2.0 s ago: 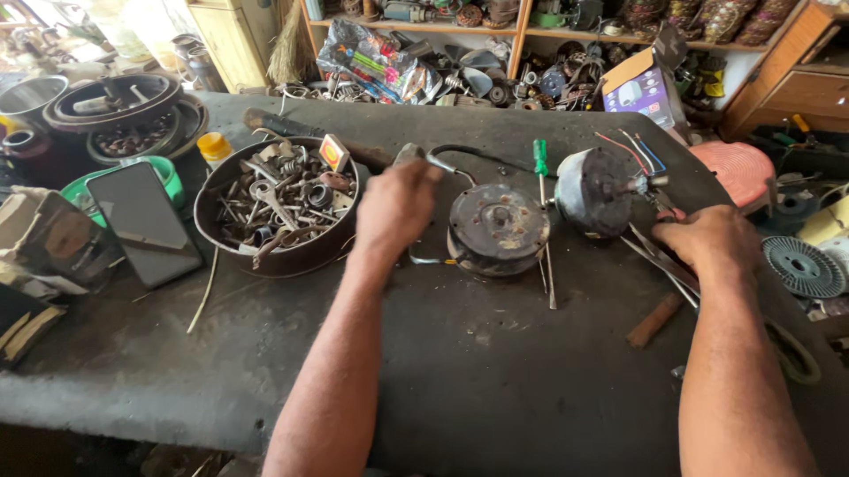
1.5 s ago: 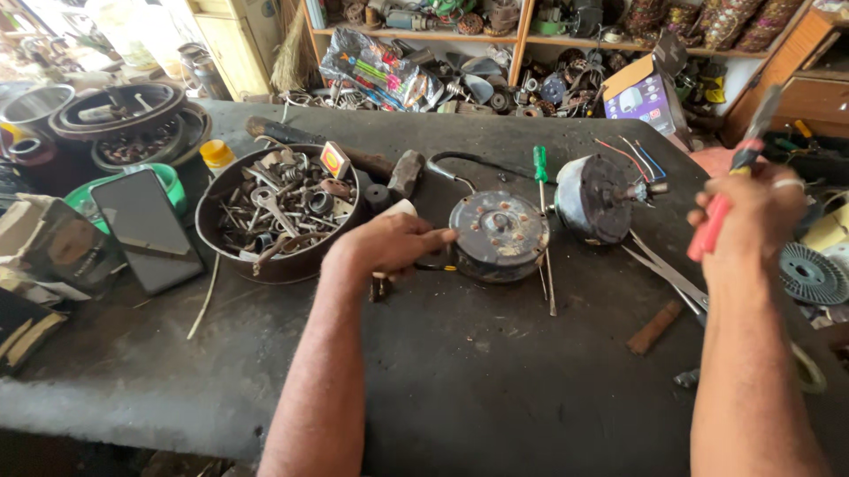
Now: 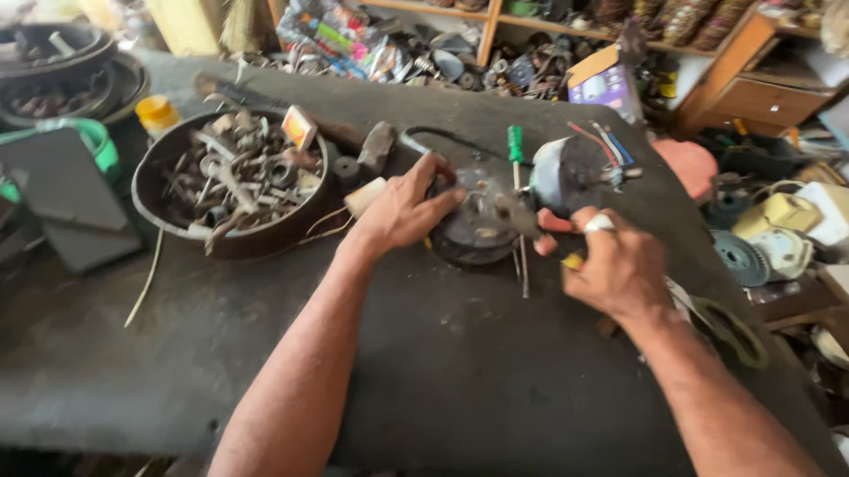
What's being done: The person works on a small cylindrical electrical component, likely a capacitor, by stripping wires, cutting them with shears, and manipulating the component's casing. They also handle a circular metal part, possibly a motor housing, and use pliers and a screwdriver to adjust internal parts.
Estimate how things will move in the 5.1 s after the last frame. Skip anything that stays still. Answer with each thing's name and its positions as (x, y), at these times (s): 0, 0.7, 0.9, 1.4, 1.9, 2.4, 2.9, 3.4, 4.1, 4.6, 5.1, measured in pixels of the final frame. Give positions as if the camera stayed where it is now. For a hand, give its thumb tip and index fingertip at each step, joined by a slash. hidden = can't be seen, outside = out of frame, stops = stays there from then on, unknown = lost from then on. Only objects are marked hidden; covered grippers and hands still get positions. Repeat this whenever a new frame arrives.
red-handled pliers: (544, 228) (544, 244) (622, 203) (537, 280) (552, 324) (527, 264) (526, 221) (609, 219) (655, 243) stops
round metal motor cover: (478, 215) (488, 213) (490, 222) (470, 206) (467, 198) (459, 200) (462, 203) (468, 212) (470, 217) (473, 216) (459, 221)
motor base with burnt stator: (474, 249) (474, 249) (492, 255) (478, 243) (466, 233) (455, 234) (456, 233) (465, 247) (459, 260) stops
green-handled screwdriver: (516, 159) (516, 159) (516, 159) (516, 159) (516, 159) (516, 159) (516, 159) (516, 159) (516, 159) (516, 159) (478, 131)
left hand: (468, 198)/(453, 173) (477, 186)/(464, 171) (502, 265)/(478, 180) (457, 255)/(464, 176) (446, 203)/(453, 172) (447, 193)/(451, 169) (448, 192)/(450, 171) (444, 237)/(451, 181) (464, 194)/(439, 147) (483, 270)/(440, 131) (442, 152)/(427, 131)
right hand: (565, 255)/(573, 247) (569, 257)/(581, 244) (593, 239)/(610, 232) (561, 280)/(565, 245) (540, 280)/(548, 251) (533, 263)/(543, 244) (535, 245)/(545, 234) (592, 229)/(602, 219) (649, 214)/(670, 202) (505, 155)/(511, 140) (457, 169)/(454, 152)

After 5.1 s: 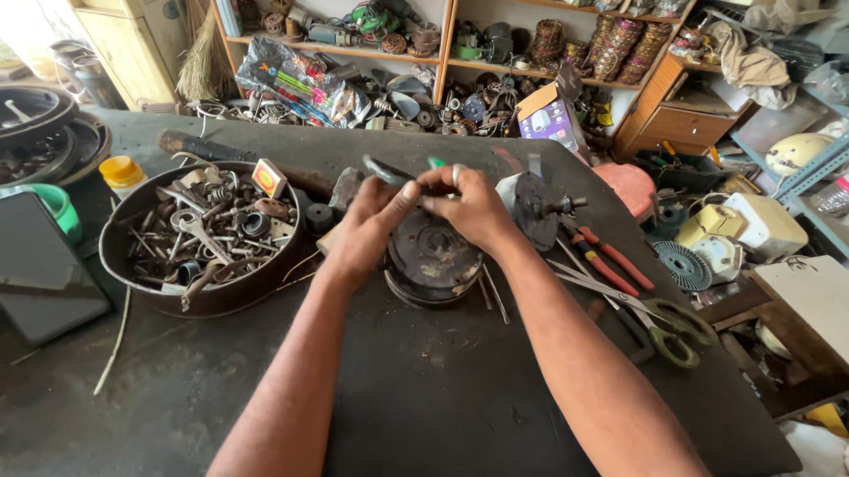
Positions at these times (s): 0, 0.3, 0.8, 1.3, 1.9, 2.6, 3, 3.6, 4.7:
long black cable sleeve: (395, 174) (389, 158) (360, 144) (342, 155) (315, 199) (231, 208) (195, 210) (272, 203) (154, 202)
green-handled screwdriver: (439, 167) (435, 178) (412, 192) stops
red, blue and white wire bundle: hidden hidden hidden hidden hidden hidden (425, 181) hidden (592, 204)
left hand: (409, 191)/(393, 171) (413, 195)/(413, 172) (387, 178)/(382, 150) (369, 169)/(337, 117) (142, 151)/(170, 106) (19, 190)/(92, 172) outside/(25, 191) (58, 190)/(121, 173) outside/(56, 178)
right hand: (424, 204)/(419, 188) (449, 211)/(444, 192) (464, 203)/(457, 178) (434, 211)/(437, 199) (438, 208)/(439, 198) (416, 219)/(415, 175) (452, 181)/(457, 171) (457, 202)/(471, 180) (673, 133)/(660, 143)

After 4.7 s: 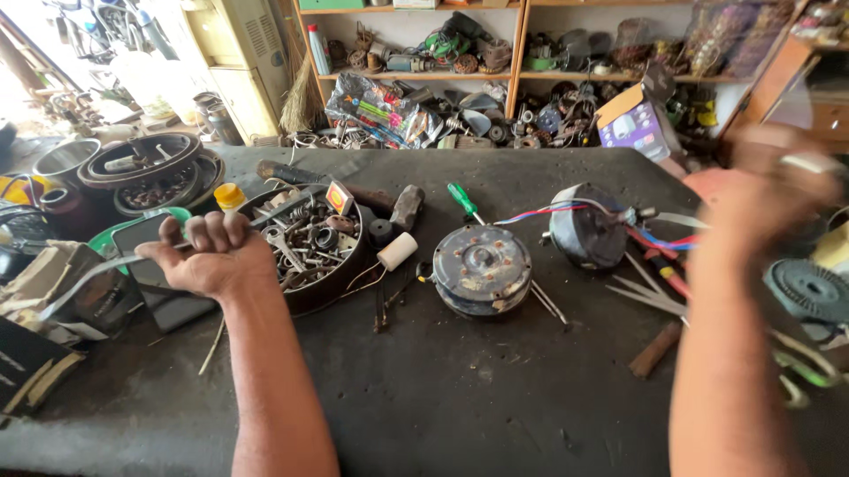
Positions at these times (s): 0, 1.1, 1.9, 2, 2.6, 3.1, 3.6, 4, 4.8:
long black cable sleeve: (245, 227) hidden (349, 231) stops
red, blue and white wire bundle: (624, 223) (634, 234) (577, 343) (563, 345) (563, 345) (563, 345) (563, 345) (639, 301) (667, 293)
yellow lead wires: (422, 278) (422, 278) (421, 280) (420, 279) (389, 273) (355, 265) (389, 245) stops
short black wire sleeve: (414, 274) (414, 274) (421, 251) (416, 212) (362, 233) hidden hidden hidden hidden
left hand: (138, 240)/(178, 210) (355, 185)/(410, 211) (422, 240)/(421, 221) (416, 221)/(415, 201) (331, 188)/(362, 191) (305, 198)/(311, 189) (442, 273)/(421, 229) (516, 329)/(480, 209) (474, 326)/(488, 217)
right hand: (741, 142)/(726, 153) (700, 139)/(679, 154) (537, 236)/(543, 217) (514, 246)/(522, 226) (440, 314)/(423, 282) (440, 317)/(419, 274) (528, 239)/(525, 216) (505, 226)/(498, 217) (524, 202)/(516, 192)

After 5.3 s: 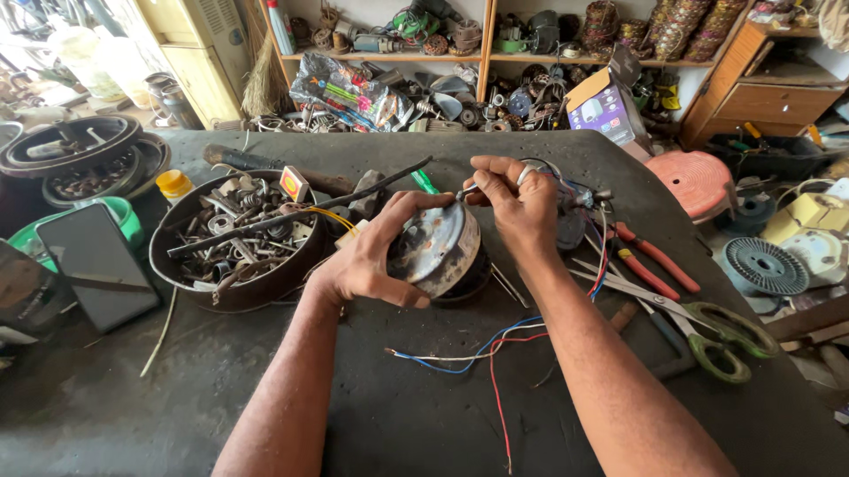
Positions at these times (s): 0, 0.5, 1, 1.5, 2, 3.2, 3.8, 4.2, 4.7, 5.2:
round metal motor cover: (435, 244) (435, 225) (428, 209) (407, 206) (425, 221) (403, 208) (425, 222) (427, 226) (384, 201) (375, 200)
red, blue and white wire bundle: (601, 272) (614, 270) (579, 229) (541, 185) (519, 156) (449, 154) (473, 157) (509, 158) (398, 291) (372, 197)
left hand: (416, 306)/(441, 195) (423, 269)/(435, 183) (422, 232)/(418, 171) (400, 211)/(403, 168) (412, 250)/(420, 170) (391, 223)/(406, 165) (411, 257)/(422, 173) (409, 261)/(422, 178) (358, 191)/(391, 185) (354, 180)/(386, 183)
right hand: (478, 172)/(473, 162) (464, 210)/(463, 193) (450, 249)/(442, 233) (441, 258)/(423, 253) (447, 237)/(430, 220) (430, 209)/(428, 186) (442, 196)/(423, 197) (439, 203)/(422, 202) (407, 360)/(399, 350) (539, 234)/(528, 227)

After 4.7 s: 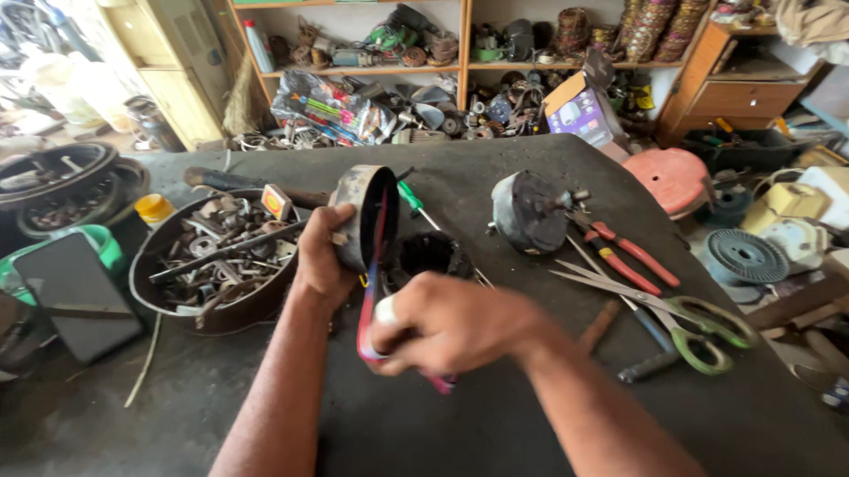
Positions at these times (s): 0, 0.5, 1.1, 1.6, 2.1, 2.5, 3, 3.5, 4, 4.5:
round metal motor cover: (366, 216) (362, 215) (367, 213) (389, 216) (388, 217) (405, 222) (395, 213) (384, 222) (193, 197) (233, 206)
motor base with burnt stator: (431, 260) (431, 260) (431, 260) (431, 260) (406, 286) (405, 291) (412, 280) (423, 271) stops
red, blue and white wire bundle: (371, 311) (312, 234) (481, 154) (529, 184) (467, 216) stops
yellow lead wires: (362, 278) (362, 278) (362, 278) (362, 278) (362, 278) (377, 262) (394, 243) (412, 224) (414, 228) (431, 204)
left hand: (340, 208)/(372, 200) (335, 198)/(367, 199) (334, 191)/(363, 191) (372, 202)/(370, 190) (362, 195)/(386, 192) (404, 211)/(380, 194) (376, 200)/(370, 182) (348, 212)/(372, 191) (105, 216)/(143, 165) (144, 210)/(174, 184)
right hand: (394, 376)/(386, 366) (516, 244)/(504, 237) (589, 142)/(598, 129) (574, 180)/(592, 186) (388, 274)/(384, 255) (398, 274)/(394, 257) (400, 249)/(403, 226) (413, 225)/(418, 219) (425, 213)/(428, 211) (425, 212)/(431, 212)

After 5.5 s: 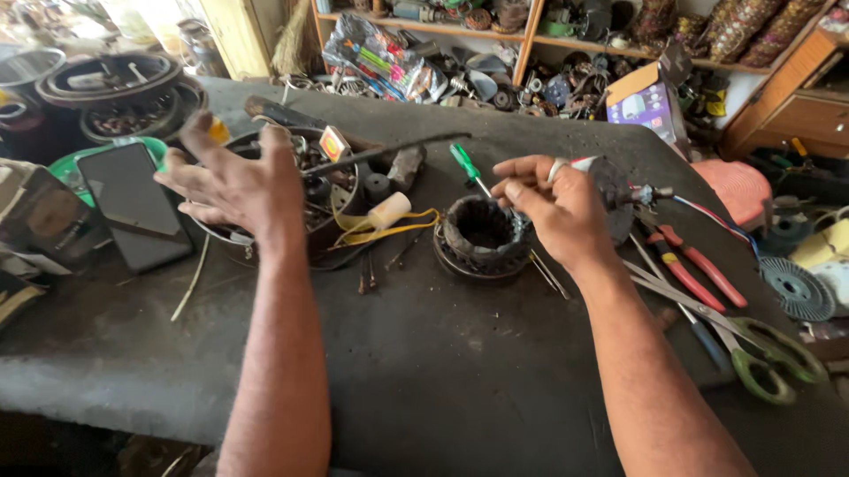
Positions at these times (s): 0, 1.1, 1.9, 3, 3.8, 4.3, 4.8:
motor base with burnt stator: (483, 237) (472, 241) (478, 238) (478, 203) (483, 199) (491, 202) (493, 224)
yellow lead wires: (391, 228) (383, 258) (434, 212) (424, 186) hidden hidden hidden
left hand: (270, 133)/(208, 110) (436, 241)/(435, 220) (423, 192)/(438, 144) (409, 190)/(412, 164) (442, 216)/(447, 169) (462, 247)/(479, 188) (466, 261)/(467, 183)
right hand: (513, 183)/(500, 171) (483, 272)/(459, 225) (511, 250)/(511, 234) (492, 256)/(502, 212) (490, 249)/(528, 187) (552, 220)/(591, 168) (535, 254)/(541, 211)

